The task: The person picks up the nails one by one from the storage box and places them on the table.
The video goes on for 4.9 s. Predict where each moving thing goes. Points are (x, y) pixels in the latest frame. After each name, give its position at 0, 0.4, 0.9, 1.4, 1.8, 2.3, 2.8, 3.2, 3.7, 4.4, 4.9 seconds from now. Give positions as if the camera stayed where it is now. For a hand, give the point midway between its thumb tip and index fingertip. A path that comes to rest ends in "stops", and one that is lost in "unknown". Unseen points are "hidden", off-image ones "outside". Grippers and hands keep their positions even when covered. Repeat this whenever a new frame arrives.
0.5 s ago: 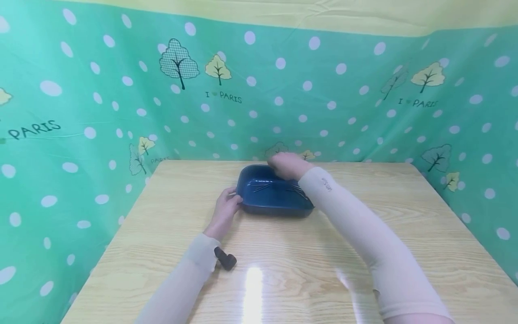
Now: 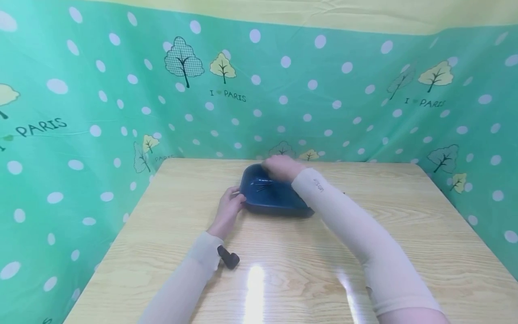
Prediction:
thin metal nail: hidden hidden hidden hidden (261, 185) (261, 185) (262, 178) (271, 172) (285, 166) (303, 168) (313, 170)
right hand: (264, 174) (260, 178) (258, 183) (259, 186) (258, 187) (258, 186) (261, 180) (269, 176) (286, 170) (304, 171) (314, 173)

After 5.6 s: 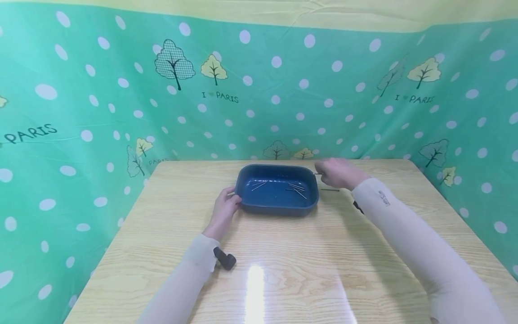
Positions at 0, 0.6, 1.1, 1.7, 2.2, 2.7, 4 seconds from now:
thin metal nail: (319, 174) (326, 181) (328, 188) (328, 192) stops
right hand: (321, 177) (328, 183) (328, 191) (325, 195) (325, 195) (325, 195) (320, 176)

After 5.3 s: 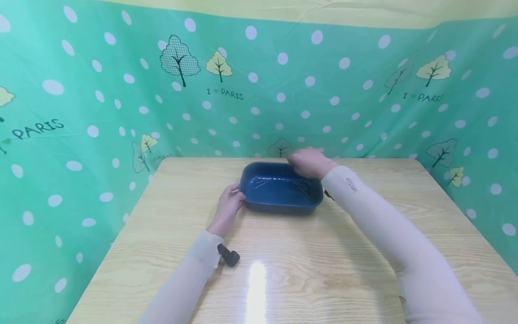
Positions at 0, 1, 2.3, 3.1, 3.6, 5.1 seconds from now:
thin metal nail: (262, 184) (262, 184) (261, 183) (263, 181) (264, 180) (293, 167)
right hand: (293, 168) (266, 175) (259, 184) (261, 183) (263, 181) (294, 169)

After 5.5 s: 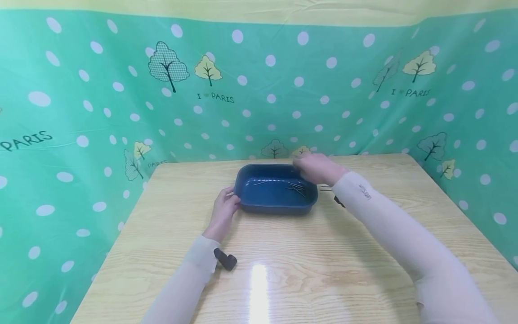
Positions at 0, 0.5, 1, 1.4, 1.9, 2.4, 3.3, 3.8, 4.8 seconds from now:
thin metal nail: (296, 170) (307, 174) (316, 177) (320, 180) (325, 187) (325, 187) (325, 187) (324, 187) (329, 186)
right hand: (296, 172) (305, 176) (318, 178) (323, 182) (330, 190) (329, 196) (328, 196) (328, 195) (321, 177)

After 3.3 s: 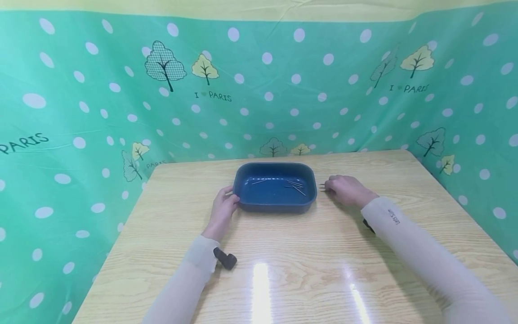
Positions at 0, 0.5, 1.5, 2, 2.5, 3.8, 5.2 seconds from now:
right hand: (327, 193) (327, 193) (320, 175) (304, 166) (285, 164) (256, 178) (255, 184)

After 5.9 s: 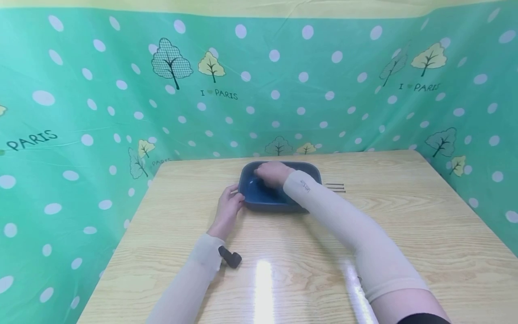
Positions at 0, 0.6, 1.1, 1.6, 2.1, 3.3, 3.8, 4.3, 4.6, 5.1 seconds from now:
thin metal nail: (259, 177) (267, 169) (276, 167) (288, 167) (303, 171) (328, 181) (333, 189) (334, 194) stops
right hand: (259, 181) (267, 174) (277, 171) (290, 170) (302, 174) (332, 182) (334, 191) (334, 196) stops

